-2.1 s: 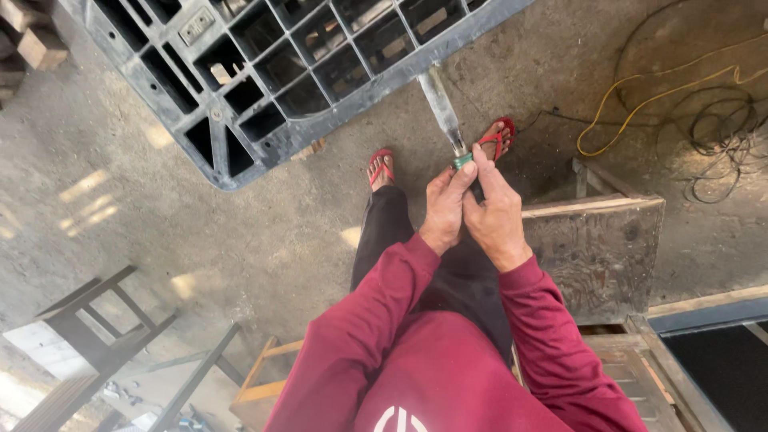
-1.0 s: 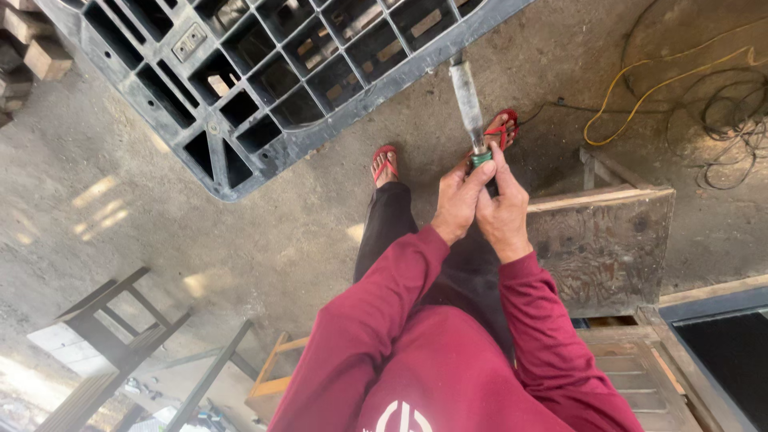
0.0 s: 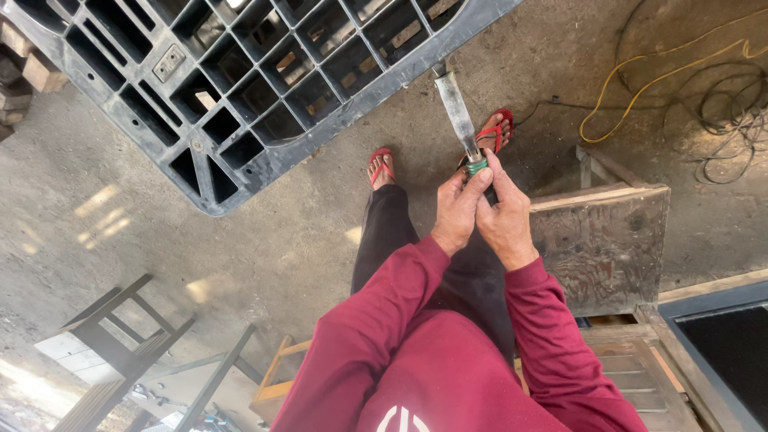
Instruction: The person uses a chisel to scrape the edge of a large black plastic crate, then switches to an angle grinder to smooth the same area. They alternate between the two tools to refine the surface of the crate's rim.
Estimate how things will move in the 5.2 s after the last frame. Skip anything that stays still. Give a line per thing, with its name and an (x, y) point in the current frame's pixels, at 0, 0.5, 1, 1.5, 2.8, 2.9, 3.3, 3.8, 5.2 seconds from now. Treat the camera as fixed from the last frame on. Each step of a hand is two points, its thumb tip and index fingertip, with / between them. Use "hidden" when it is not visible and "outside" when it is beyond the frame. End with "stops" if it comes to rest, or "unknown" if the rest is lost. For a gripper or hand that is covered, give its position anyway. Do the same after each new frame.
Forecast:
chisel-like metal tool with green and black handle: (472, 151) (481, 144) (488, 140) (481, 149) (482, 151) (488, 146) (465, 156) (447, 161) (445, 164)
left hand: (485, 172)/(492, 168) (492, 167)/(499, 158) (500, 164)/(505, 161) (494, 173)/(496, 180) (482, 177)/(506, 178) (487, 172)/(509, 174) (468, 183)/(479, 189) (453, 184)/(466, 180) (449, 184)/(459, 184)
right hand: (479, 183)/(490, 149) (486, 178)/(500, 141) (489, 177)/(505, 139) (490, 191)/(478, 168) (485, 201)/(505, 149) (490, 199)/(510, 146) (465, 202)/(474, 160) (449, 196)/(463, 153) (445, 195)/(460, 154)

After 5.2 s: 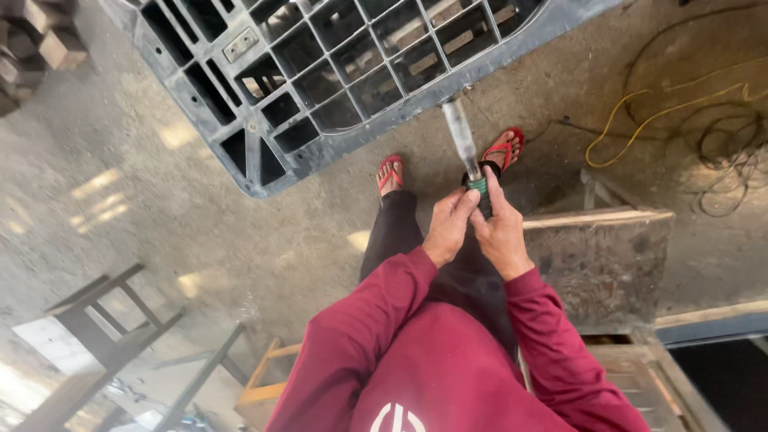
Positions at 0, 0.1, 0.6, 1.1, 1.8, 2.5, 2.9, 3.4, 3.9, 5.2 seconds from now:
chisel-like metal tool with green and black handle: (473, 169) (469, 166) (480, 165) (477, 167) (475, 171) (479, 171) (475, 178) (482, 165) (466, 190) (521, 129)
left hand: (475, 189)/(483, 191) (473, 191)/(482, 188) (476, 190)/(479, 194) (477, 191)/(481, 191) (475, 198)/(479, 195) (475, 203)/(480, 199) (475, 200)/(482, 198) (479, 192)/(484, 192) (468, 209)/(475, 203) (534, 148)/(548, 150)
right hand: (472, 199)/(490, 160) (470, 201)/(487, 161) (472, 197)/(499, 164) (471, 200)/(495, 165) (470, 206)/(489, 169) (473, 210)/(494, 174) (472, 209)/(494, 173) (477, 201)/(499, 164) (466, 218)/(484, 181) (549, 162)/(543, 111)

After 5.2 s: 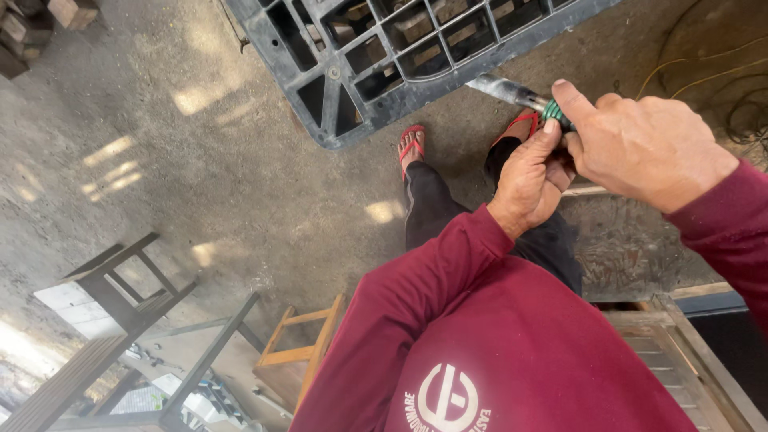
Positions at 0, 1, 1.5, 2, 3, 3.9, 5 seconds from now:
chisel-like metal tool with green and black handle: (539, 104) (535, 109) (534, 105) (520, 119) (524, 152) (541, 133) (528, 137)
left hand: (549, 127)/(564, 129) (544, 134)/(565, 136) (541, 126)/(558, 132) (528, 141)/(544, 143) (525, 172)/(528, 170) (534, 159)/(534, 158) (526, 157)/(525, 163)
right hand: (571, 137)/(566, 82) (559, 167)/(562, 94) (565, 138)/(559, 82) (552, 155)/(543, 98) (527, 183)/(543, 144) (533, 170)/(563, 131) (529, 169)/(552, 130)

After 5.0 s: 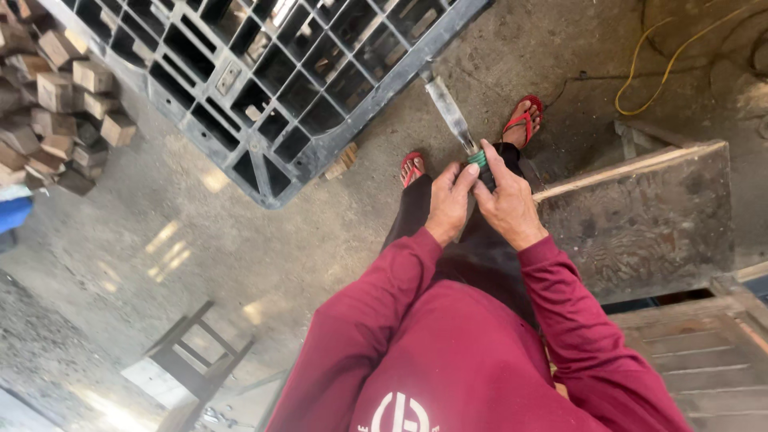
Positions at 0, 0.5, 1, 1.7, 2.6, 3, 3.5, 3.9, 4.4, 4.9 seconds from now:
chisel-like metal tool with green and black handle: (469, 145) (499, 116) (496, 114) (514, 104) (510, 113) (520, 137) outside outside hidden hidden
left hand: (474, 164)/(478, 169) (499, 146)/(502, 152) (495, 146)/(496, 154) (514, 133)/(516, 133) (505, 144)/(504, 146) (521, 166)/(522, 162) outside outside outside unknown
right hand: (472, 175)/(484, 136) (501, 157)/(517, 116) (499, 156)/(513, 114) (515, 142)/(533, 101) (512, 150)/(526, 106) (526, 173)/(542, 128) outside outside outside unknown

